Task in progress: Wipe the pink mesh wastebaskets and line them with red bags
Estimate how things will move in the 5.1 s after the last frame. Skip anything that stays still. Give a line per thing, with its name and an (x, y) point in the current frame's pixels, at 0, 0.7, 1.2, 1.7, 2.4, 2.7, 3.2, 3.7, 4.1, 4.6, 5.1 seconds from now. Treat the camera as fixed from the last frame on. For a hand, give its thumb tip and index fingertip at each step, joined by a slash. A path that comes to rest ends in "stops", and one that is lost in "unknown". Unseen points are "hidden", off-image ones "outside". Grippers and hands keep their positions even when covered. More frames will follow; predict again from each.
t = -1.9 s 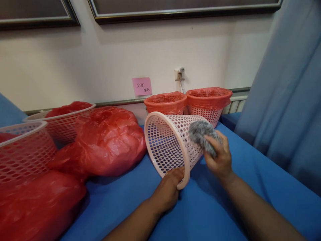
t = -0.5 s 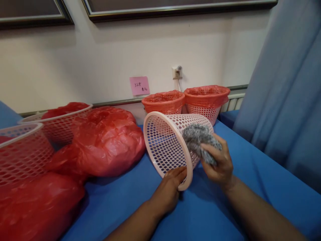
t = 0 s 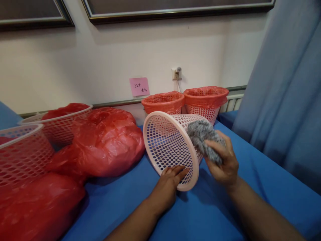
pink mesh wastebasket: (176, 146) (178, 146) (179, 142) (175, 141) (176, 143) (176, 142) (176, 140) (178, 141) (177, 140) (176, 147) (173, 146)
gray speckled cleaning cloth: (205, 139) (215, 127) (220, 128) (194, 151) (206, 131) (202, 132) (194, 153) (219, 129) (193, 153) (202, 142) (200, 138)
left hand: (180, 182)/(191, 170) (183, 184)/(193, 173) (181, 178)/(190, 168) (181, 180)/(186, 166) (184, 179)/(194, 169) (184, 177)/(194, 167) (184, 179)/(191, 168) (181, 178)/(189, 168) (182, 177)/(192, 167) (186, 195)/(191, 171) (185, 188)/(189, 166)
right hand: (207, 154)/(206, 142) (214, 138)/(216, 126) (218, 137)/(219, 125) (202, 167)/(193, 159) (207, 146)/(207, 133) (206, 146)/(205, 134) (201, 169)/(192, 160) (216, 137)/(219, 127) (198, 165)/(191, 156) (206, 157)/(200, 149) (205, 153)/(203, 143)

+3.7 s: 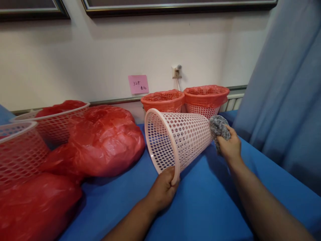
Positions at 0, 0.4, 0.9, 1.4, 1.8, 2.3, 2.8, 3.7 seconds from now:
pink mesh wastebasket: (178, 141) (177, 139) (176, 146) (173, 146) (169, 146) (171, 147) (166, 147) (179, 142)
gray speckled cleaning cloth: (219, 129) (194, 153) (203, 142) (201, 138) (199, 146) (209, 132) (195, 143) (222, 130)
left hand: (180, 178)/(189, 169) (182, 177)/(192, 167) (185, 195)/(190, 171) (185, 189)/(190, 167) (176, 186)/(187, 168) (179, 194)/(185, 171) (183, 186)/(187, 163) (176, 179)/(187, 169)
right hand: (216, 137)/(219, 127) (199, 165)/(192, 156) (206, 157)/(201, 149) (205, 153)/(203, 143) (198, 161)/(197, 152) (208, 139)/(214, 127) (198, 153)/(197, 142) (220, 132)/(225, 125)

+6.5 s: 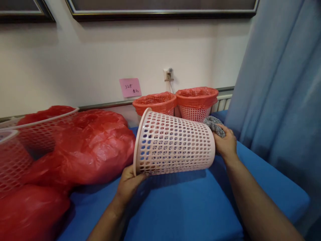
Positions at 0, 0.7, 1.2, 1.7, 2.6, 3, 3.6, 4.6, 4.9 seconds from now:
pink mesh wastebasket: (174, 144) (159, 145) (158, 141) (156, 143) (175, 145) (174, 142) (172, 139) (163, 140) (161, 142)
gray speckled cleaning cloth: (214, 125) (201, 141) (201, 132) (203, 139) (227, 161) (226, 163) (223, 159) (213, 155) (199, 159)
left hand: (152, 173)/(153, 168) (136, 130)/(131, 113) (169, 129)/(168, 124) (164, 138)/(165, 131) (171, 182)/(178, 170) (195, 183)/(186, 156) (177, 146)/(173, 129) (181, 169)/(184, 141) (180, 171)/(182, 143)
right hand: (212, 131)/(216, 125) (199, 138)/(200, 133) (203, 136)/(204, 128) (202, 137)/(201, 132) (227, 157)/(226, 152) (225, 160)/(223, 154) (224, 156)/(223, 150) (215, 158)/(216, 148) (200, 169)/(198, 154)

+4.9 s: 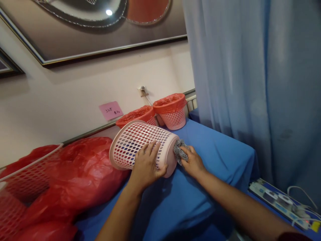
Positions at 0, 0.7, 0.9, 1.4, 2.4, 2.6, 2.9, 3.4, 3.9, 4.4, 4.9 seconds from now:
gray speckled cleaning cloth: (180, 152) (188, 149) (182, 157) (181, 165) (178, 175) (180, 153) (174, 184) (173, 170) (175, 151) (184, 150) (178, 165)
right hand: (183, 160)/(178, 149) (186, 151)/(186, 143) (183, 158)/(180, 150) (182, 164)/(178, 156) (183, 179)/(174, 169) (181, 157)/(178, 145) (182, 189)/(170, 182) (177, 181)/(167, 169) (178, 158)/(175, 145) (183, 154)/(182, 143) (183, 169)/(177, 158)

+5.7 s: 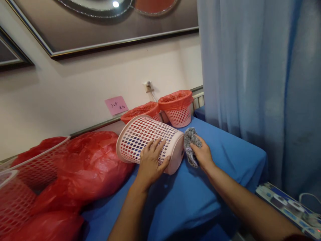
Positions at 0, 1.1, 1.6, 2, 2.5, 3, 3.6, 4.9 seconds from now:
gray speckled cleaning cloth: (192, 145) (196, 147) (193, 150) (184, 165) (180, 160) (186, 163) (182, 173) (183, 153)
right hand: (190, 144)/(192, 136) (197, 147)/(197, 139) (195, 152)/(191, 143) (190, 170)/(181, 161) (186, 169)/(179, 158) (191, 171)/(181, 159) (190, 178)/(179, 172) (186, 160)/(179, 152)

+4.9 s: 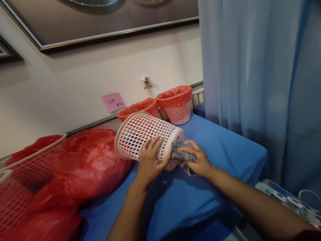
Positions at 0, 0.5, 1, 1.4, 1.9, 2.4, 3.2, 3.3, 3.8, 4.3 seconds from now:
gray speckled cleaning cloth: (181, 152) (193, 139) (179, 172) (188, 146) (183, 164) (188, 141) (189, 158) (190, 152) (181, 152) (179, 164)
right hand: (185, 159)/(177, 150) (192, 140)/(192, 132) (187, 180)/(174, 173) (188, 151)/(186, 140) (190, 168)/(181, 163) (188, 138)/(186, 130) (190, 157)/(184, 152) (190, 151)/(186, 145) (182, 155)/(177, 144) (185, 171)/(174, 160)

